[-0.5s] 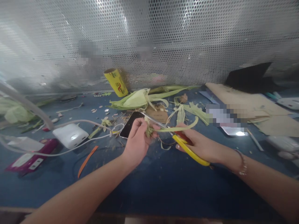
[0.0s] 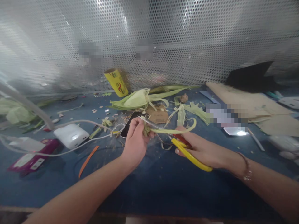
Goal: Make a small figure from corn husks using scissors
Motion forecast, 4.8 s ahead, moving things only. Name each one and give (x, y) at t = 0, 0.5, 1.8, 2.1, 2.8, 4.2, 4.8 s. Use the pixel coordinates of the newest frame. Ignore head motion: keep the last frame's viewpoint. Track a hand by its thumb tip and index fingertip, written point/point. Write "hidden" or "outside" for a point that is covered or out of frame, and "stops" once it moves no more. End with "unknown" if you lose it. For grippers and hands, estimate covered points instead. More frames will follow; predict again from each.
scissors with yellow and red handles: (177, 141) (177, 143) (172, 141) (180, 129) (180, 131) (187, 122) (186, 124)
small knotted corn husk figure: (147, 129) (144, 128) (147, 130) (150, 131) (162, 143) (166, 130) (157, 124)
left hand: (144, 121)/(143, 125) (141, 119)/(139, 122) (144, 120)/(143, 124) (151, 122)/(149, 126) (172, 149)/(166, 134) (169, 135)/(166, 131) (158, 127)/(157, 128)
right hand: (174, 151)/(175, 143) (172, 154)/(172, 144) (171, 146)/(171, 146) (173, 136)/(177, 131) (168, 142)/(177, 133) (170, 134)/(179, 130) (174, 134)/(183, 129)

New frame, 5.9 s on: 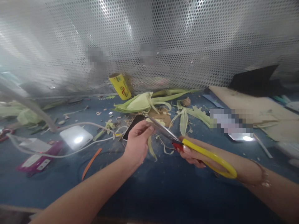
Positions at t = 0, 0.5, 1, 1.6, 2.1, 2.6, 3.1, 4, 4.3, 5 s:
scissors with yellow and red handles: (184, 144) (184, 146) (183, 147) (186, 146) (186, 145) (185, 146) (186, 152) (185, 127) (195, 123) (186, 131)
small knotted corn husk figure: (156, 123) (156, 124) (157, 123) (156, 122) (157, 122) (157, 123) (156, 123) (169, 136) (177, 132) (165, 133)
left hand: (156, 127)/(154, 124) (157, 129)/(154, 124) (157, 128)/(153, 122) (154, 128)/(152, 124) (157, 129)/(152, 121) (157, 129)/(152, 122) (155, 128)/(150, 123) (175, 142)/(170, 137) unknown
right hand: (179, 147)/(180, 152) (179, 148)/(177, 154) (173, 156)/(183, 157) (182, 152)/(188, 158) (180, 149)/(186, 157) (178, 153)/(187, 155) (178, 163)/(187, 156) (171, 139)/(182, 130) (179, 131)/(187, 128) (173, 139)/(182, 133)

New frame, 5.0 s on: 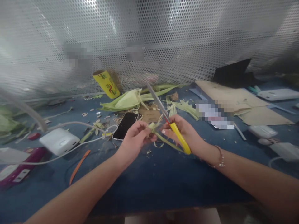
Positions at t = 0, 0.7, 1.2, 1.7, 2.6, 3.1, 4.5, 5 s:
scissors with yellow and red handles: (172, 124) (172, 125) (173, 124) (169, 135) (173, 121) (172, 122) (174, 125) (174, 125)
small knotted corn husk figure: (153, 128) (139, 119) (121, 117) (121, 115) (123, 109) (126, 110) (148, 128) (92, 128)
left hand: (153, 127)/(148, 129) (136, 117)/(137, 121) (120, 118)/(119, 116) (122, 114)/(120, 115) (127, 113)/(125, 115) (130, 114)/(128, 112) (146, 131)/(147, 128) (95, 129)/(95, 127)
right hand: (160, 133)/(169, 126) (163, 132)/(171, 126) (165, 130)/(172, 126) (165, 139)/(167, 131) (167, 126)/(174, 129) (167, 126)/(173, 130) (161, 138)/(158, 129) (161, 142)/(156, 140)

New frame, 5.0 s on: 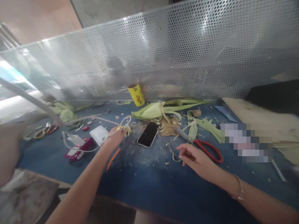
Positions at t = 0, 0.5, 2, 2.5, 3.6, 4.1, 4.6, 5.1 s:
large green corn husk bundle: (152, 111) (152, 111) (152, 111) (152, 111) (152, 103) (158, 103) (163, 106) (158, 105)
left hand: (126, 131)/(126, 129) (126, 132)/(125, 130) (163, 140)/(167, 133) (162, 141)/(167, 135) (154, 128)/(153, 121) (159, 105)/(156, 108) (149, 103)/(149, 102) (148, 103)/(150, 104)
right hand: (181, 156)/(177, 152) (183, 155)/(178, 155) (195, 132)/(197, 132) (169, 114)/(170, 111) (163, 109)/(159, 102) (163, 106)/(164, 103) unknown

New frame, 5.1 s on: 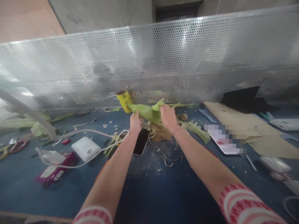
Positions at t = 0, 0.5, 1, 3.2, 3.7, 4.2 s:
large green corn husk bundle: (149, 112) (149, 108) (151, 109) (146, 111) (149, 110) (143, 115)
right hand: (164, 111)/(161, 107) (150, 116)/(149, 110) (161, 102)/(161, 102) (152, 101)/(154, 100) (163, 98)/(164, 98) (154, 103)/(154, 102)

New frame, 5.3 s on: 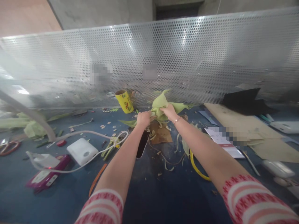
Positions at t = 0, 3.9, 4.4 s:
large green corn husk bundle: (154, 113) (162, 120) (164, 118)
left hand: (155, 116)/(151, 115) (157, 120)/(157, 120) (155, 121)/(153, 118)

